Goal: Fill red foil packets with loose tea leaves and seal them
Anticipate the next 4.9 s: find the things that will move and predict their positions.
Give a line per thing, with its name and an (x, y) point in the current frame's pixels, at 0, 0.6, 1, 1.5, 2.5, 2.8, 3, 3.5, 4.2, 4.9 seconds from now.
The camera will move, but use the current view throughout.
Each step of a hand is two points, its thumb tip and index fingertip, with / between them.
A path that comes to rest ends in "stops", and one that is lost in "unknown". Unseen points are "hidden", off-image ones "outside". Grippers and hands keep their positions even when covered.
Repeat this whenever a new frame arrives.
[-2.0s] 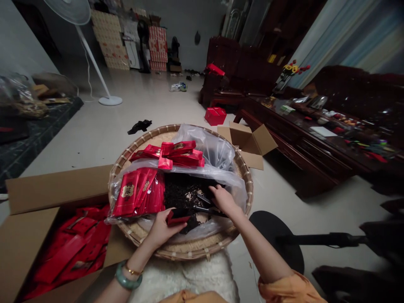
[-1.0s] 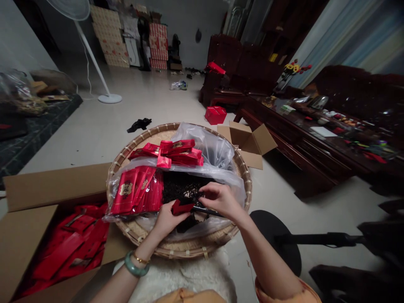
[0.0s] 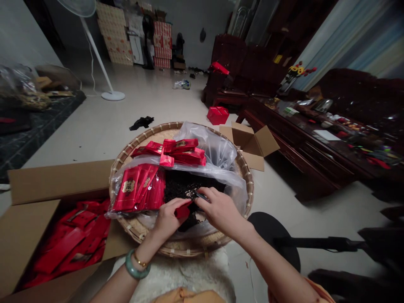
black handheld heat sealer: (211, 207) (211, 207) (211, 207) hidden hidden hidden hidden (203, 205) (199, 197) (199, 194)
left hand: (187, 210)/(191, 201) (185, 209)/(188, 200) (186, 207)/(186, 199) (185, 210)/(186, 200) (187, 204)/(189, 203) (187, 201)/(188, 201) (193, 209)/(191, 201) (188, 199)/(187, 194) (196, 208)/(195, 202) (192, 224)/(192, 213)
right hand: (204, 205)/(196, 203) (203, 205)/(198, 204) (208, 196)/(197, 192) (198, 207)/(188, 201) (190, 200)/(192, 201) (189, 197)/(191, 200) (189, 195)/(190, 197) (206, 212)/(204, 197) (198, 203)/(197, 190) (198, 197)/(195, 191)

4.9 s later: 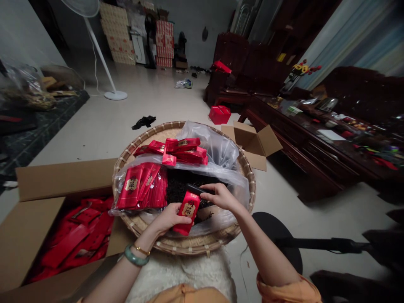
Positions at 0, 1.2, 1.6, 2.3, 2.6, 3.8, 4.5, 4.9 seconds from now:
red foil packet: (187, 212) (186, 211) (187, 213) (187, 213) (187, 213) (182, 207) (186, 214) (174, 185)
black handheld heat sealer: (202, 193) (202, 190) (202, 191) (201, 191) (201, 191) (213, 196) (222, 202) (222, 202)
left hand: (194, 222)/(194, 212) (188, 199)/(192, 202) (189, 200)/(193, 204) (189, 201)/(193, 205) (190, 201)/(193, 204) (186, 188)/(183, 186) (189, 191)/(188, 190) (184, 182)/(181, 182)
right hand: (201, 195)/(197, 190) (202, 193)/(199, 189) (202, 196)/(199, 190) (200, 195)/(197, 192) (201, 195)/(197, 192) (209, 197)/(210, 187) (193, 190)/(188, 194) (211, 185)/(205, 178)

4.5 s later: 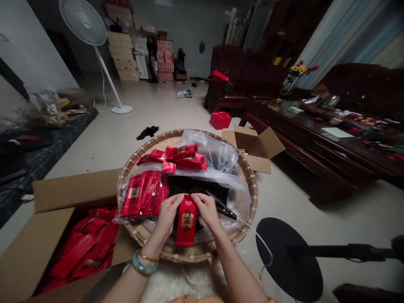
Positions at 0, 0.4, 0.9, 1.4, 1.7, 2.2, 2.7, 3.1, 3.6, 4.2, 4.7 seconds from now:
red foil packet: (186, 221) (174, 191) (160, 153) stops
red foil packet: hidden hidden hidden (136, 189) (139, 188) (135, 191) (164, 207) (178, 215) (179, 214) (178, 214) (181, 206)
left hand: (187, 196)/(187, 195) (182, 188)/(180, 188) (163, 157)/(157, 150) (140, 189)/(128, 183) (141, 190)/(130, 186) (135, 193)/(132, 188) (157, 204)/(156, 199) (174, 212)/(173, 207) (175, 212)/(175, 208) (175, 209)/(175, 207) (166, 201)/(170, 202)
right hand: (192, 195)/(187, 200) (209, 190)/(204, 183) (201, 209)/(198, 205) (198, 211)/(194, 210) (197, 213)/(193, 212) (203, 208)/(200, 207) (198, 202)/(197, 191) (189, 205)/(188, 190) (191, 200)/(190, 199) (187, 206)/(187, 206) (187, 209)/(185, 208)

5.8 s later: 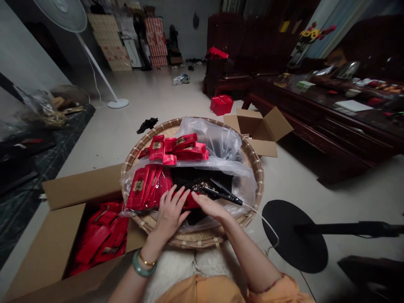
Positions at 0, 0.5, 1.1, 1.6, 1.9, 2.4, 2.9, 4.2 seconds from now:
red foil packet: (189, 200) (188, 198) (179, 192) (168, 192) stops
left hand: (185, 207)/(187, 191) (184, 203)/(186, 187) (180, 196)/(176, 184) (175, 193)/(164, 182) stops
right hand: (192, 192)/(181, 205) (190, 187)/(180, 198) (207, 187)/(197, 185) (191, 215)/(184, 190) (184, 210)/(180, 187) (189, 207)/(182, 193) (193, 189)/(191, 183) (197, 195)/(190, 190)

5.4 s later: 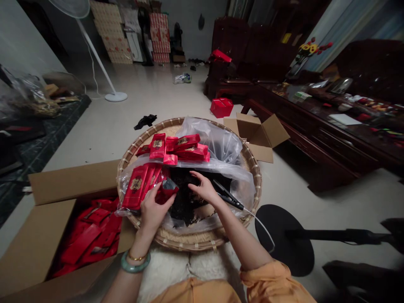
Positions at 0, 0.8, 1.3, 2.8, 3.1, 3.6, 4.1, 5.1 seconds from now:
red foil packet: (166, 192) (169, 193) (174, 195) (190, 193) (190, 190) (188, 189) (188, 187) (180, 188)
handful of dark tea leaves: (193, 189) (196, 189) (201, 190) (199, 184) (198, 181) (197, 180) (194, 178) hidden
left hand: (173, 194)/(161, 182) (175, 194)/(165, 183) (179, 196)/(170, 184) (191, 198)/(188, 184) (191, 193)/(187, 180) (191, 192)/(187, 179) (191, 191)/(185, 179) (187, 189)/(177, 178)
right hand: (190, 186)/(188, 173) (194, 184)/(193, 177) (203, 181)/(202, 180) (213, 171)/(194, 172) (207, 170)/(191, 162) (213, 168)/(197, 161) (203, 176)/(197, 172) (199, 196)/(195, 187)

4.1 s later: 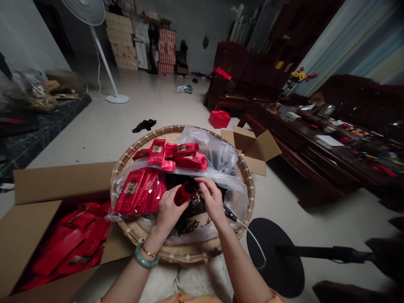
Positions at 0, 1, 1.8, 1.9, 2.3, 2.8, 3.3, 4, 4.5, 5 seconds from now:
red foil packet: (184, 194) (176, 194) (178, 194) (179, 195) (178, 195) (177, 196) (182, 198) (181, 202) (189, 208) (188, 215)
left hand: (187, 198)/(182, 186) (183, 196)/(173, 185) (183, 197)/(175, 185) (184, 198)/(176, 186) (183, 199)/(176, 186) (182, 198)/(176, 187) (186, 201)/(181, 188) (188, 204)/(182, 193) (191, 224)/(191, 216) (185, 231)/(189, 221)
right hand: (201, 184)/(195, 180) (195, 204)/(191, 195) (198, 192)/(196, 189) (197, 188)/(195, 185) (197, 187)/(192, 184) (186, 198)/(183, 192) (190, 191)/(187, 184) (188, 198)/(185, 195) (197, 189)/(195, 191) (189, 189)/(197, 197)

